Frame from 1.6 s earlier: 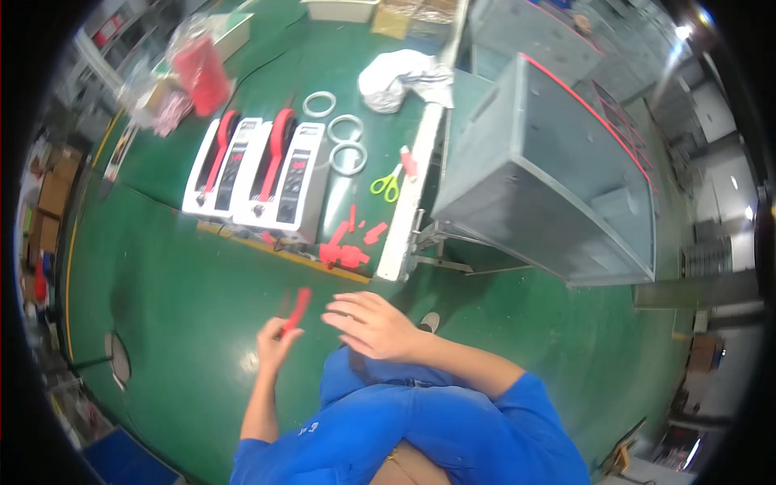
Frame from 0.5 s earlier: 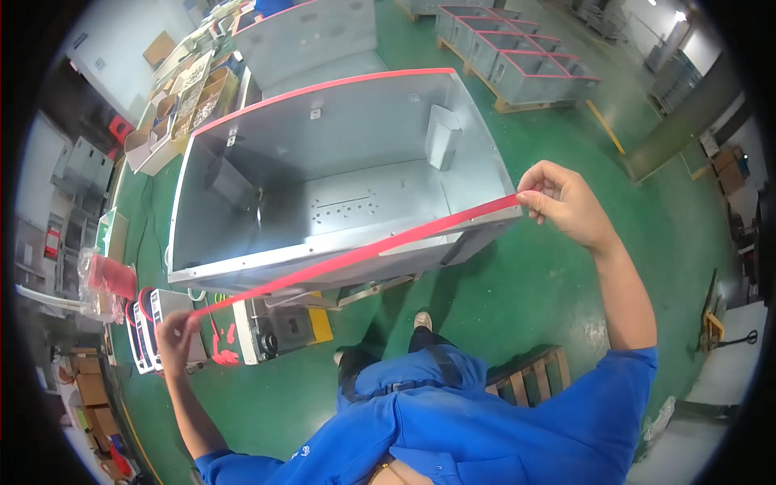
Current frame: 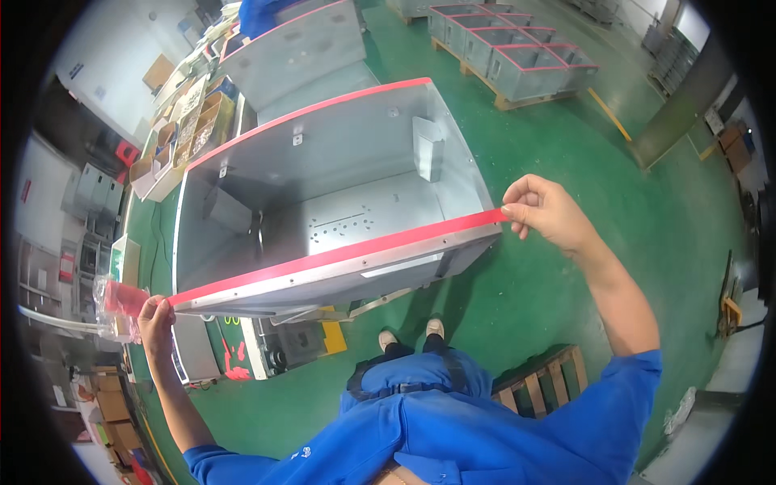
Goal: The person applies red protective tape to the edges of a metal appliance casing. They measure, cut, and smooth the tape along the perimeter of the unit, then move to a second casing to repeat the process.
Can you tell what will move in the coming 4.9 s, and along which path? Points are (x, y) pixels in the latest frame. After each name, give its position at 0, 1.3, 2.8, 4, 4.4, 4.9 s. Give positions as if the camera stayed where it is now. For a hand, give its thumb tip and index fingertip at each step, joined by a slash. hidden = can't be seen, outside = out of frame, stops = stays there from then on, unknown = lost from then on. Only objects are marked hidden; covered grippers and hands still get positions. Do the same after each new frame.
long red tape strip: (336, 255) (347, 264) (344, 266) (327, 270) (319, 272) (319, 273)
right hand: (507, 206)/(508, 204) (497, 222)/(499, 223) (497, 222)/(498, 222) (503, 215)/(505, 214) stops

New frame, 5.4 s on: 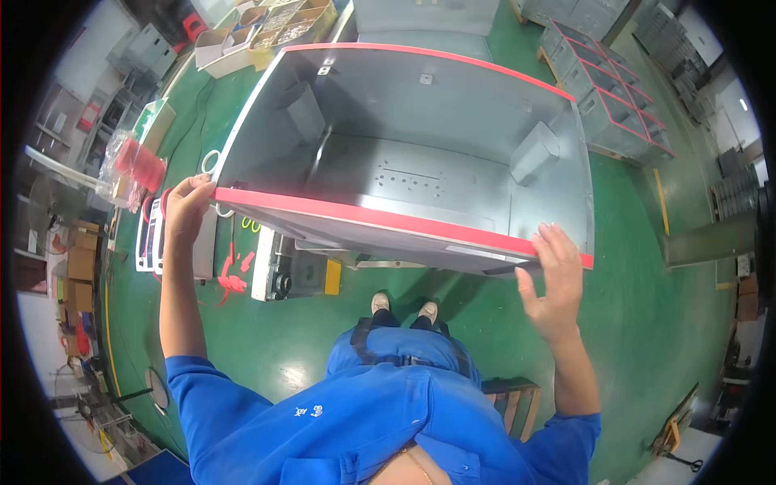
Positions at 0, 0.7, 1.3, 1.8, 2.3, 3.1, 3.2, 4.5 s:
long red tape strip: (400, 221) (384, 211) (384, 212) (377, 211) (377, 214) (370, 211) (368, 211) (370, 203)
right hand: (524, 269)/(538, 238) (498, 268)/(502, 237) (502, 268)/(506, 238) (439, 259)/(438, 222) (446, 249)/(454, 209) (391, 249)/(382, 212) (391, 248)/(383, 211) (391, 241)/(386, 208)

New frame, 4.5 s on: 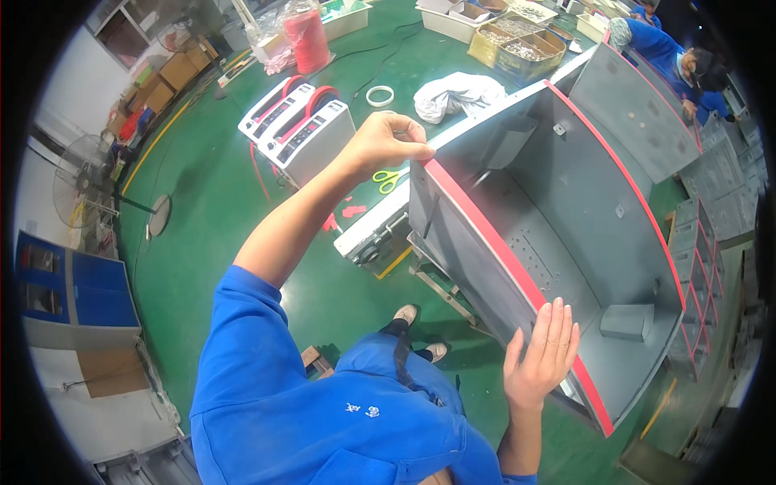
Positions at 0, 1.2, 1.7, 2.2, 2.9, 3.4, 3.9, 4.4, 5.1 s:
grey metal casing: (542, 242) (549, 245) (542, 263) (541, 244) (544, 248) (552, 246) (554, 236) (562, 236) (552, 254)
long red tape strip: (515, 269) (578, 326) stops
left hand: (429, 154)/(421, 150) (466, 123)/(481, 121) (471, 142)/(475, 137) (484, 227)/(489, 218) (497, 246)/(509, 235) (507, 242)/(513, 237) (456, 316)/(484, 297) (457, 332)/(478, 314) (179, 277)/(181, 284)
right hand: (528, 328)/(550, 305) (506, 309)/(536, 298) (622, 435)/(630, 420) (689, 341)/(691, 319) (610, 333)/(628, 334) (608, 332)/(615, 329) (463, 329)/(499, 314) (576, 340)/(606, 329) (367, 289)/(379, 277)

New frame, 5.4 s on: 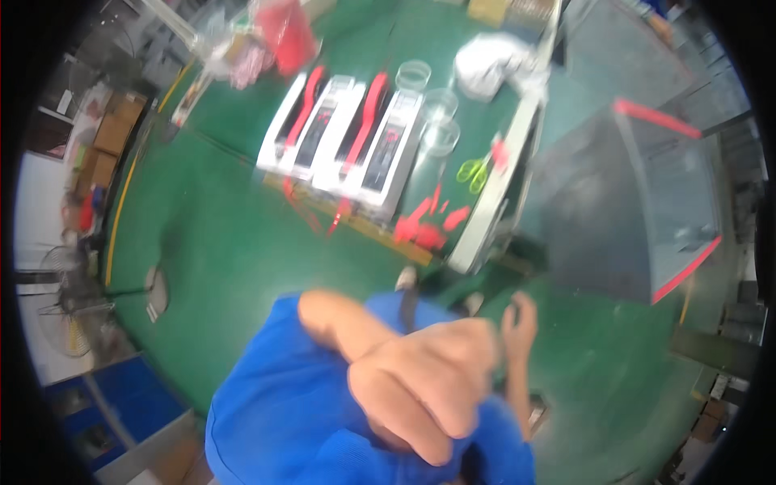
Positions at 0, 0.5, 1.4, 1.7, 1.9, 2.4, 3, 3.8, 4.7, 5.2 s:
short red tape strip: (341, 212) (341, 212) (341, 212) (340, 208) (339, 214) (470, 306) (656, 221) (650, 196) (641, 200) (641, 201)
left hand: (427, 453)/(424, 451) (402, 472)/(385, 467) (421, 375)/(430, 374) (347, 218)/(338, 212) (342, 226)/(336, 222) (458, 307)/(462, 296) (591, 127)/(588, 124) (599, 84)/(592, 81) stops
right hand: (511, 307)/(516, 294) (496, 304)/(499, 289) (472, 295)/(474, 281) (448, 298)/(449, 284) (444, 300)/(445, 286) (476, 310)/(482, 305) (681, 307)/(683, 298) (661, 291)/(657, 296) (648, 293)/(642, 295) (648, 295)/(643, 296)

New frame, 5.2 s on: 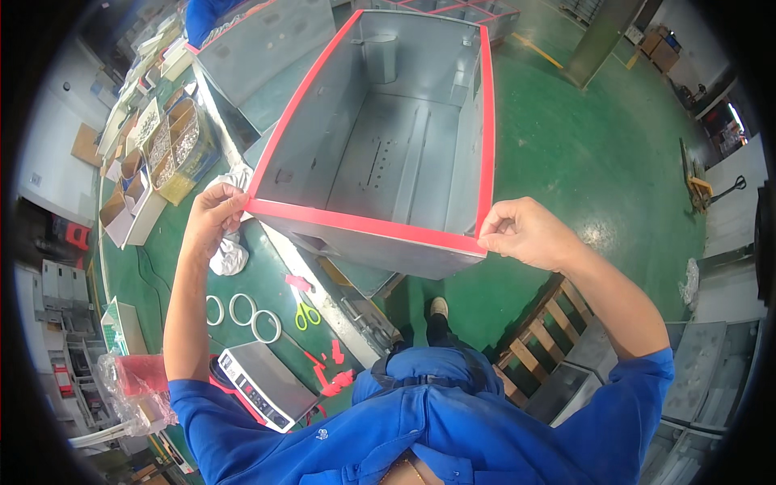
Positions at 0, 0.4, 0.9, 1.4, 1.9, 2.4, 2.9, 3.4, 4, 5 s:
short red tape strip: (366, 224) (366, 224) (367, 225) (367, 224) (342, 216) (339, 217) (340, 217) (342, 218) (346, 216) (364, 227)
left hand: (243, 195)/(241, 200) (244, 194)/(240, 198) (245, 193)/(239, 198) (242, 194)/(239, 198) (256, 192)/(253, 193) (258, 193)/(255, 194) (259, 193)/(255, 195) (259, 193)/(254, 195) (252, 197)/(249, 180) (245, 194)/(250, 180)
right hand: (485, 243)/(486, 243) (484, 242)/(488, 241) (491, 238)/(491, 222) (487, 246)/(489, 223) (494, 244)/(498, 219) (493, 242)/(500, 216) (493, 241)/(500, 217) (492, 241)/(499, 216) (493, 241)/(500, 217) (511, 235)/(507, 223)

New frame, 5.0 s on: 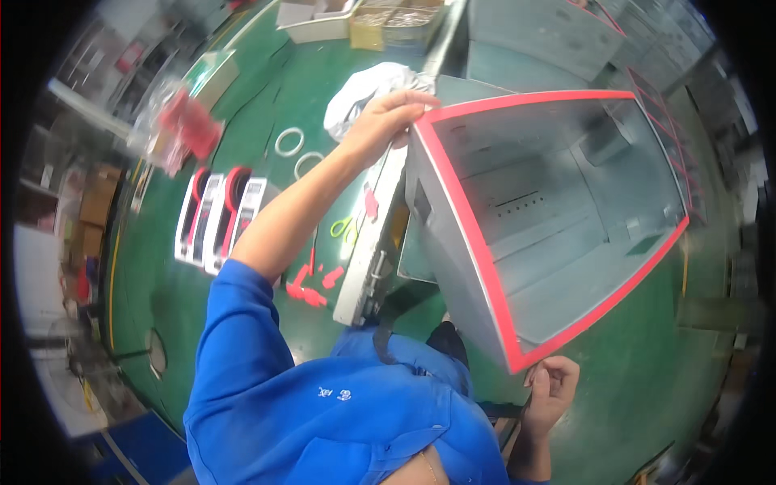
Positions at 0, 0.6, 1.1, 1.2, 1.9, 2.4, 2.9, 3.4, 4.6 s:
grey metal casing: (540, 218) (563, 216) (566, 229) (568, 233) (599, 271) (599, 271) (599, 271) (633, 220) (548, 196)
left hand: (419, 110)/(434, 105) (378, 242)/(375, 216) (447, 275)/(461, 249) (452, 275)/(471, 252) (428, 208)/(450, 178) (432, 207)/(457, 179) (504, 382)/(514, 371) (488, 319)/(459, 280) (253, 286)/(242, 289)
right hand: (538, 375)/(546, 365) (451, 178)/(429, 192) (449, 175)/(428, 190) (450, 173)/(428, 190) (583, 258)/(544, 221) (604, 309)/(589, 268) (417, 316)/(390, 277) (421, 62)/(416, 55) (687, 215)/(685, 197)

